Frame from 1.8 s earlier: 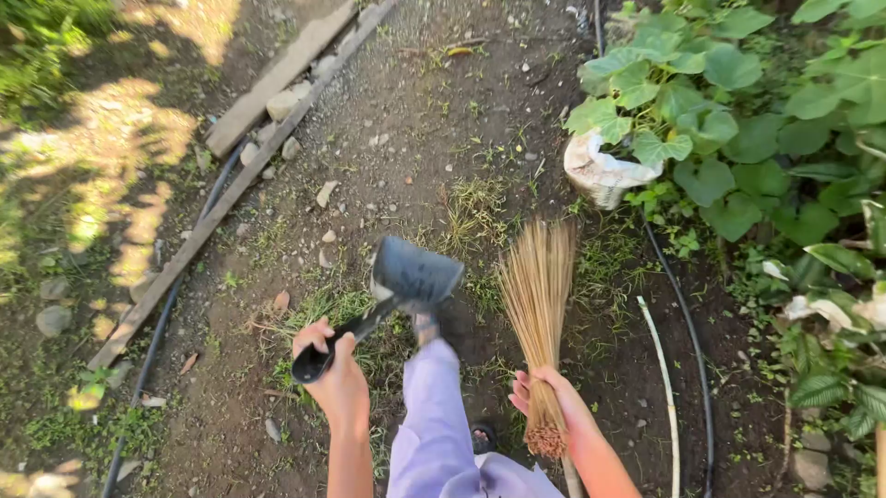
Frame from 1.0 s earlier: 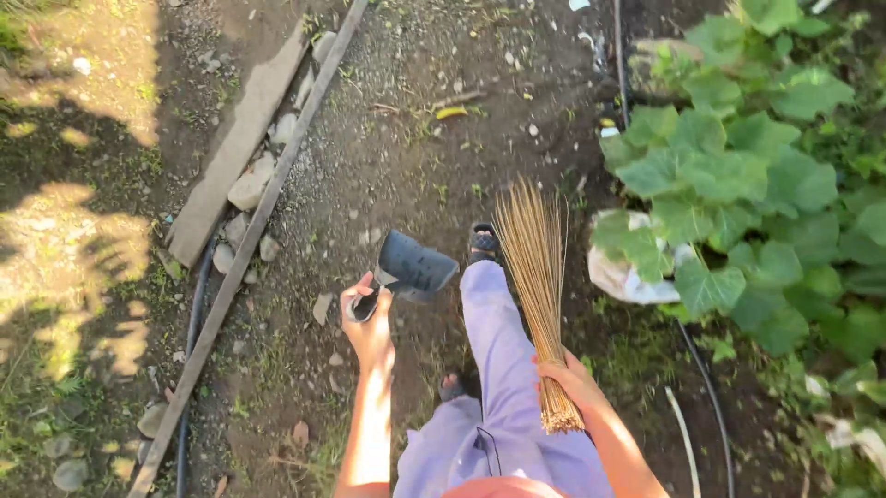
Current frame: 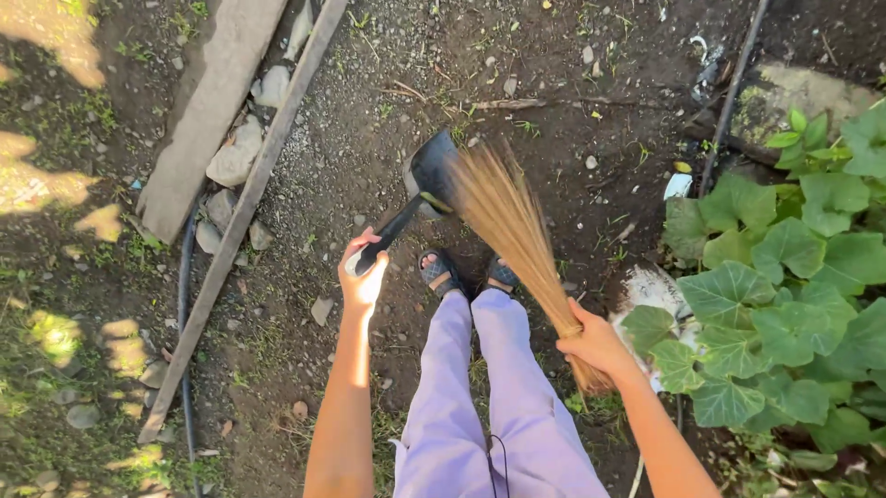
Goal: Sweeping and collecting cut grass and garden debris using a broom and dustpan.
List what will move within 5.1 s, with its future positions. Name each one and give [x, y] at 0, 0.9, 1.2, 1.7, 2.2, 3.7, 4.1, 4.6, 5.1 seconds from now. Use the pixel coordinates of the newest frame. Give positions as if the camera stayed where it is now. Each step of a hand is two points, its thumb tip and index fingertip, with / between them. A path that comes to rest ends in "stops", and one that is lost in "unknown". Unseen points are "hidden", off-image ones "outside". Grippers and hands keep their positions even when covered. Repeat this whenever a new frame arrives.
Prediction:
black long-handled dustpan: [429, 180] [416, 82] outside outside outside outside outside outside outside
stick broom: [523, 256] [623, 89] outside outside outside [684, 134] [713, 184] [806, 105] [772, 119]
long yellow leaf: [435, 202] [409, 137] [412, 43] outside hidden [626, 9] [626, 12] [602, 20] [605, 77]
left hand: [385, 255]/[378, 241] [349, 151]/[338, 133] outside outside outside outside outside outside outside
right hand: [560, 346]/[570, 297] [607, 194]/[646, 154] [572, 83]/[616, 63] [596, 66]/[633, 34] [497, 60]/[524, 35] [623, 162]/[644, 176] [669, 189]/[671, 213] [734, 145]/[764, 152] [697, 186]/[751, 181]

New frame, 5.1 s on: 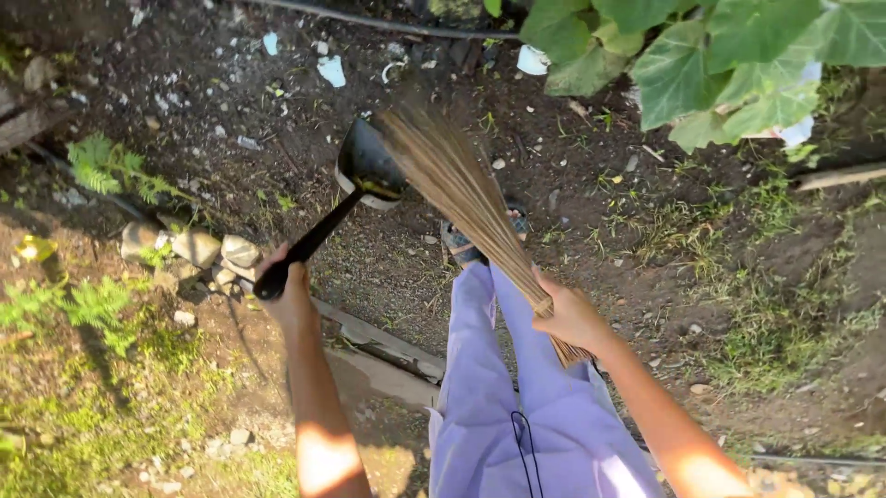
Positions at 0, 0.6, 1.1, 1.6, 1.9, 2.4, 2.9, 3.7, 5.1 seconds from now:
black long-handled dustpan: [363, 172] [531, 163] [639, 189] [676, 224] [694, 240] [811, 260] [813, 255] [833, 241] [849, 232]
stick broom: [478, 221] [625, 287] [638, 242] [677, 258] [651, 301] [704, 341] [771, 338] [788, 325] [777, 294]
small clump of cut grass: hidden [662, 227] [662, 227] [662, 227] [662, 227] [662, 227] [662, 227] [844, 253] [860, 252]
long yellow leaf: [436, 188] [522, 170] hidden hidden hidden hidden hidden hidden hidden
left hand: [301, 262]/[283, 253] [409, 249]/[400, 241] [596, 247]/[604, 237] [629, 259]/[639, 252] [637, 278]/[651, 272] [759, 265]/[778, 256] [786, 236]/[805, 228] [797, 241]/[816, 234] [805, 232]/[818, 212]
right hand: [533, 322]/[534, 262] [593, 344]/[624, 327] [607, 310]/[636, 293] [625, 326]/[641, 312] [637, 398]/[654, 362] [665, 360]/[663, 360] [735, 414]/[742, 390] [756, 378]/[757, 361] [733, 379]/[746, 359]

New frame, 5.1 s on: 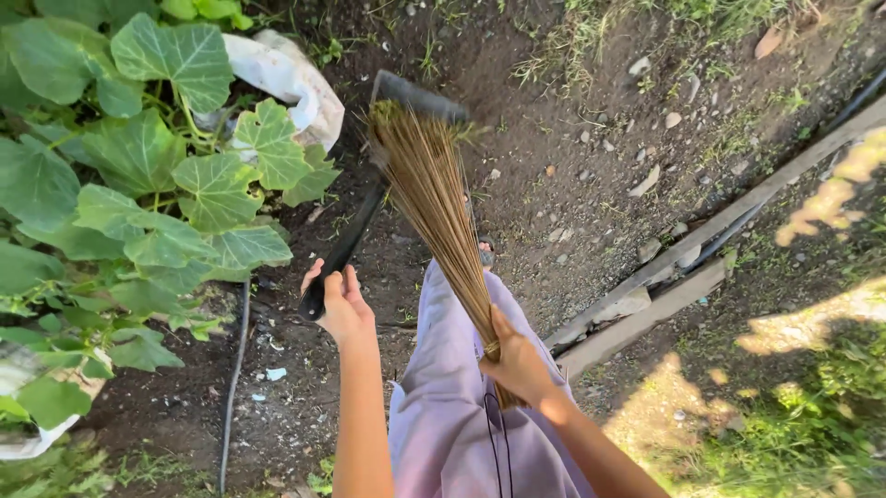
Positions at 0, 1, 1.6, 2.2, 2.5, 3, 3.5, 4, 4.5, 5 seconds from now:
black long-handled dustpan: [381, 159] outside outside outside outside outside outside outside outside outside
stick broom: [446, 232] [657, 147] outside outside outside outside outside outside outside outside
small clump of cut grass: [418, 127] outside outside outside outside outside outside outside outside outside
left hand: [337, 276]/[314, 271] [429, 72]/[405, 63] [390, 7]/outside outside outside outside outside outside outside outside
right hand: [483, 364]/[496, 305] [661, 231]/[648, 221] [769, 62]/[762, 61] [684, 11]/[676, 14] outside outside outside outside outside outside

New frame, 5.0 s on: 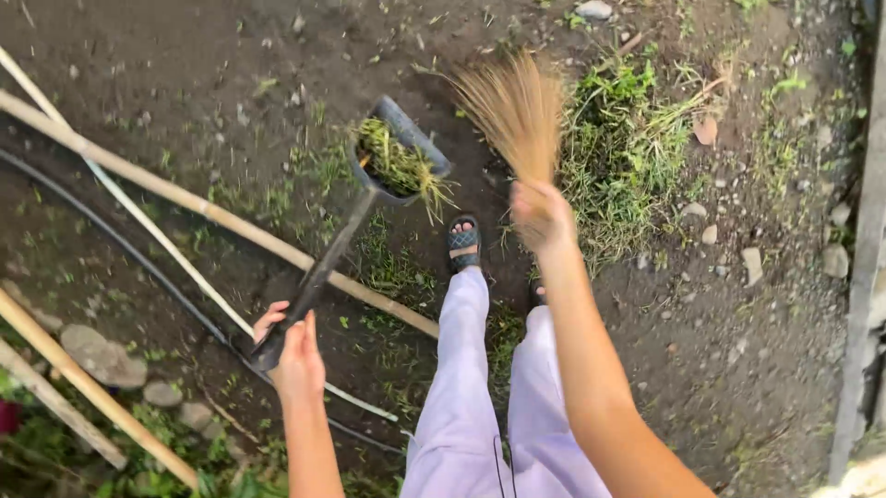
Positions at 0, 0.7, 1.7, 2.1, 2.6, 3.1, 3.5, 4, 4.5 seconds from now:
black long-handled dustpan: [385, 173] [504, 115] [543, 95] [539, 74] [543, 82] [537, 75] [528, 76] [523, 73] [517, 64]
stick broom: [525, 141] [613, 248] [601, 275] [522, 202] [614, 331] [517, 226] [560, 299] [517, 201] [545, 245]
small clump of cut grass: [397, 160] [523, 121] [556, 106] [557, 81] [562, 95] hidden hidden hidden hidden
pile of cut grass and weeds: [623, 152] [623, 152] [623, 152] [623, 152] [623, 152] [623, 152] [623, 152] [604, 106] [575, 95]
left hand: [303, 326]/[278, 318] [440, 137]/[442, 117] [488, 90]/[496, 72] [481, 109]/[487, 94] [482, 120]/[488, 104] [471, 122]/[477, 107] [467, 119]/[473, 104] [462, 121]/[467, 104] [464, 116]/[466, 103]
right hand: [531, 177]/[522, 181] [617, 310]/[596, 301] [567, 310]/[589, 293] [488, 255]/[509, 232] [578, 392]/[598, 365] [498, 289]/[503, 267] [524, 368]/[538, 343] [481, 250]/[496, 223] [514, 323]/[541, 289]

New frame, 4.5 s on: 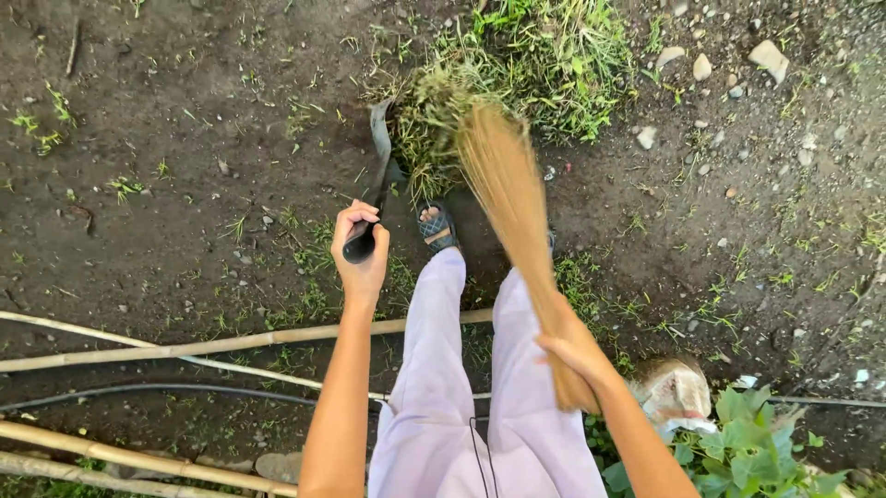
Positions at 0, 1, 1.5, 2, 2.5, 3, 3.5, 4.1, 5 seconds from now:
black long-handled dustpan: [388, 152] [365, 152] [350, 168] [297, 404] outside outside outside outside outside
stick broom: [526, 249] [532, 212] [476, 247] [543, 379] outside outside outside outside outside
pile of cut grass and weeds: [464, 104] [410, 111] [376, 119] [299, 339] outside outside outside outside outside
left hand: [379, 225]/[371, 218] [378, 212]/[369, 211] [343, 214]/[341, 219] [328, 489]/[301, 496] outside outside outside outside outside
right hand: [538, 339]/[546, 287] [554, 300]/[557, 248] [508, 324]/[496, 262] outside/[606, 390] outside outside outside outside outside

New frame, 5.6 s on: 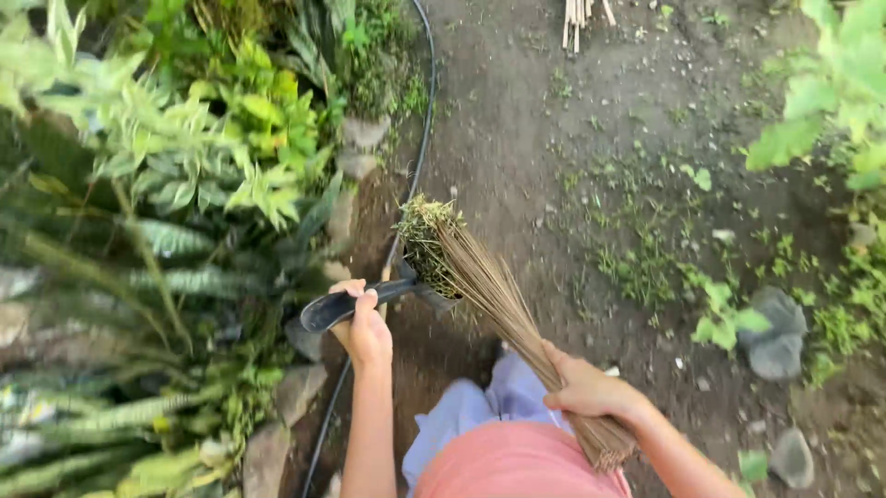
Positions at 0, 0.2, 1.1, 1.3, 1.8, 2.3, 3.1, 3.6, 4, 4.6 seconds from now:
black long-handled dustpan: [421, 279] [431, 135] outside outside outside outside outside outside outside outside
stick broom: [521, 329] [520, 174] outside outside outside outside outside outside outside outside
pile of cut grass and weeds: [428, 232] [429, 97] outside outside outside outside outside outside outside hidden
left hand: [374, 292]/[352, 290] [378, 151]/[361, 147] outside outside outside outside outside outside outside outside
right hand: [551, 399]/[549, 337] [549, 220]/[538, 182] outside outside outside outside outside outside outside outside

